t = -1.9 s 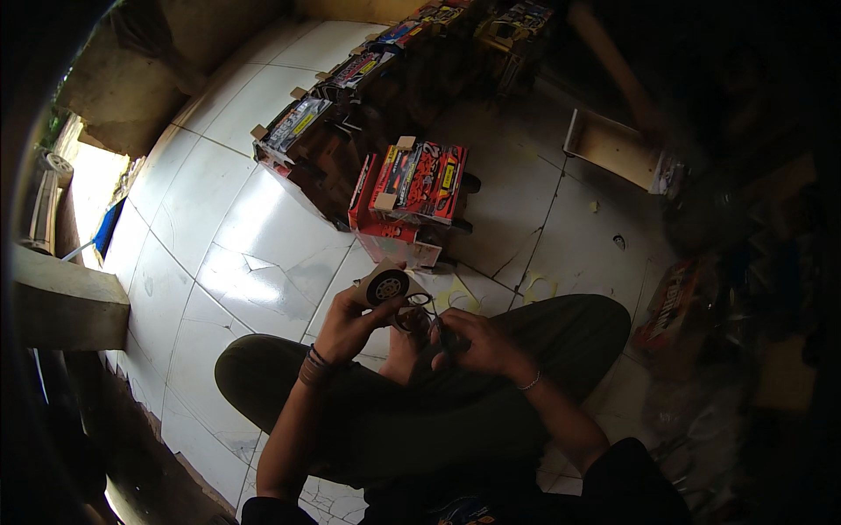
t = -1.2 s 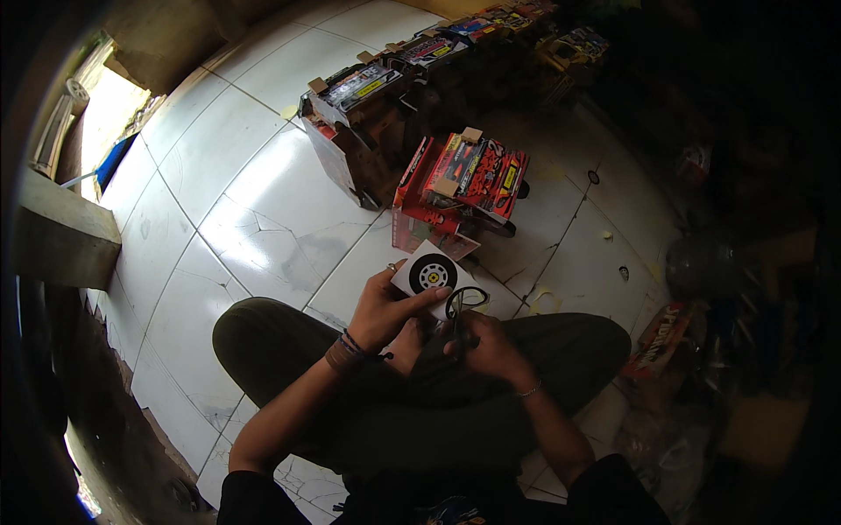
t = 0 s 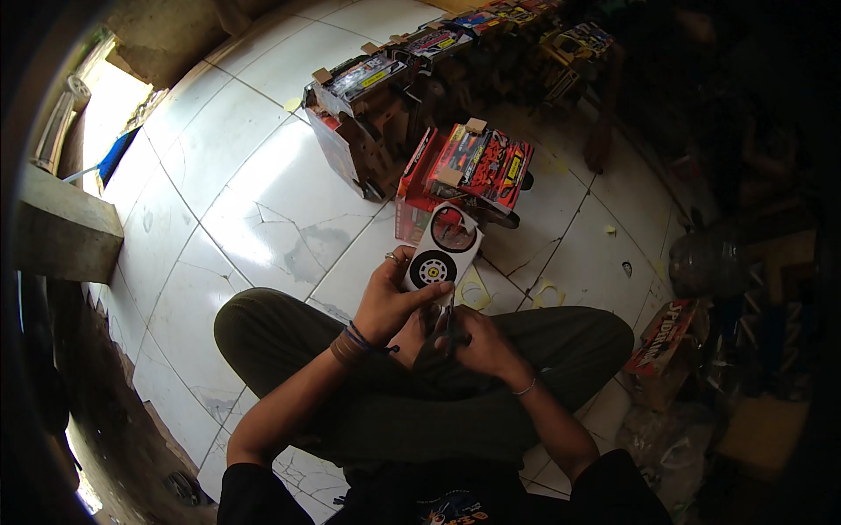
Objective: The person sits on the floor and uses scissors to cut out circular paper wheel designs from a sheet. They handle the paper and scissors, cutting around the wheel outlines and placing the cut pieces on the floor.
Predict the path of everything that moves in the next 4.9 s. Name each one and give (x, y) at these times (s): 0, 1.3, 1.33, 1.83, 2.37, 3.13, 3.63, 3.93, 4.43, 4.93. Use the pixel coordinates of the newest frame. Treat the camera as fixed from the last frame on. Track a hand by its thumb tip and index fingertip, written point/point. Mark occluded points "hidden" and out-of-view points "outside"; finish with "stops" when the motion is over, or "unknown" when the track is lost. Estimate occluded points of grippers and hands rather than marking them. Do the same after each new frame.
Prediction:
paper sheet with printed wheel: (435, 268) (441, 278) (441, 279) (443, 281) (442, 283) (438, 291) (437, 297) (434, 300) (432, 306) (430, 310)
left hand: (445, 286)/(435, 263) (450, 288)/(446, 265) (450, 288)/(446, 265) (453, 292)/(448, 270) (452, 296)/(445, 281) (448, 306)/(439, 276) (445, 311)/(437, 282) (444, 315)/(438, 293) (441, 318)/(439, 296) (439, 325)/(435, 302)
right hand: (436, 341)/(443, 324) (441, 339)/(452, 326) (440, 339)/(452, 326) (439, 339)/(454, 324) (442, 337)/(455, 323) (442, 345)/(454, 326) (442, 350)/(453, 328) (442, 353)/(453, 330) (443, 356)/(454, 339) (444, 360)/(454, 342)

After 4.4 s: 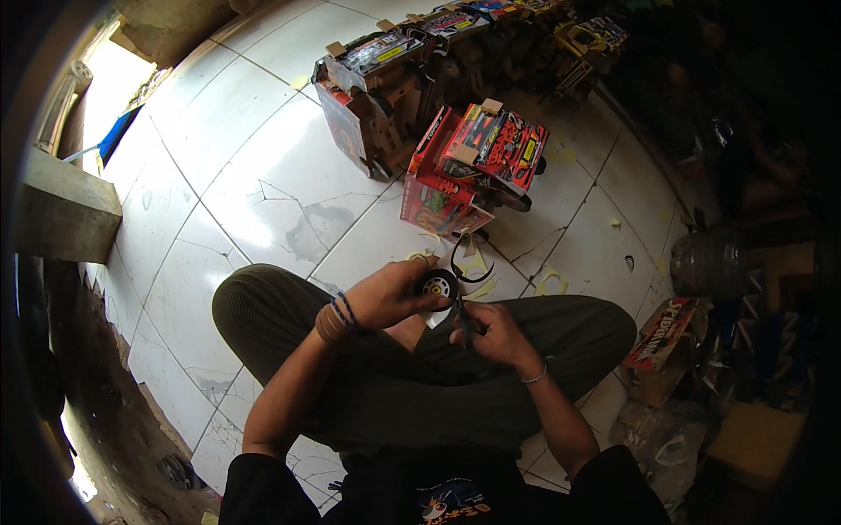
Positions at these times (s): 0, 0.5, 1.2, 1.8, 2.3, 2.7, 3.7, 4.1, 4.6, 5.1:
black-handled scissors: (463, 318) (462, 319) (484, 299) (472, 308) (470, 312) (468, 313) (467, 317) (477, 305) (464, 309) (467, 310)
paper sheet with printed wheel: (438, 287) (436, 291) (476, 263) (462, 271) (457, 273) (454, 273) (446, 284) (446, 275) (454, 264) (455, 269)
left hand: (446, 300)/(445, 278) (444, 307)/(440, 284) (466, 277)/(459, 270) (460, 270)/(447, 276) (458, 272)/(435, 280) (457, 273)/(435, 283) (448, 286)/(426, 285) (448, 274)/(427, 281) (454, 263)/(451, 266) (451, 270)/(446, 269)
right hand: (446, 340)/(458, 323) (447, 343)/(457, 326) (462, 311)/(468, 310) (451, 322)/(462, 314) (451, 323)/(462, 314) (455, 321)/(463, 313) (452, 328)/(461, 321) (454, 323)/(459, 319) (442, 326)/(446, 317) (443, 327)/(448, 321)

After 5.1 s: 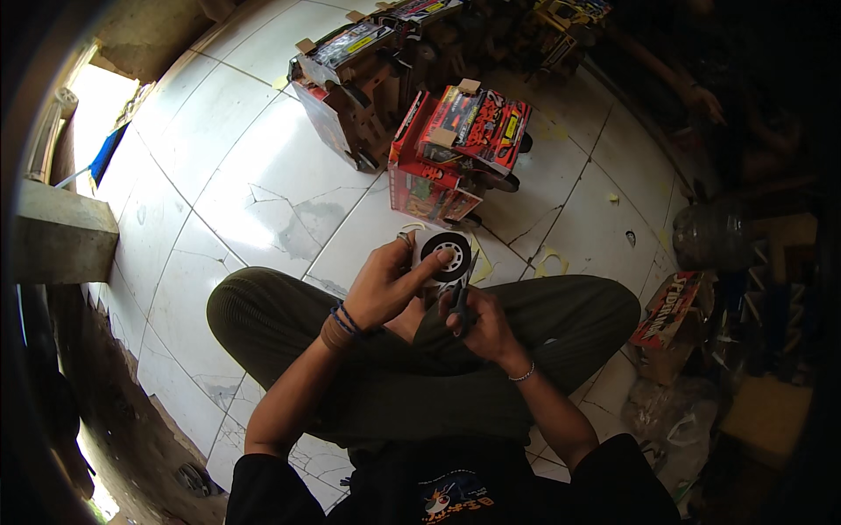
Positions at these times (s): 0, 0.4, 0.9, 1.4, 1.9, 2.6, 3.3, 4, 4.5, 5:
paper sheet with printed wheel: (447, 256) (448, 256) (448, 255) (445, 259) (444, 264) (441, 272) (437, 282) (448, 266) (453, 255) (452, 257)
left hand: (442, 257)/(438, 256) (443, 260)/(439, 255) (444, 260)/(437, 257) (441, 265)/(426, 266) (440, 270)/(427, 265) (440, 277)/(422, 277) (441, 284)/(418, 287) (434, 254)/(434, 253) (451, 261)/(450, 269) (452, 260)/(445, 274)
right hand: (439, 317)/(445, 310) (444, 317)/(448, 309) (442, 316)/(451, 309) (451, 312)/(450, 309) (448, 318)/(454, 314) (443, 327)/(457, 316) (444, 335)/(459, 319) (448, 320)/(454, 314) stops

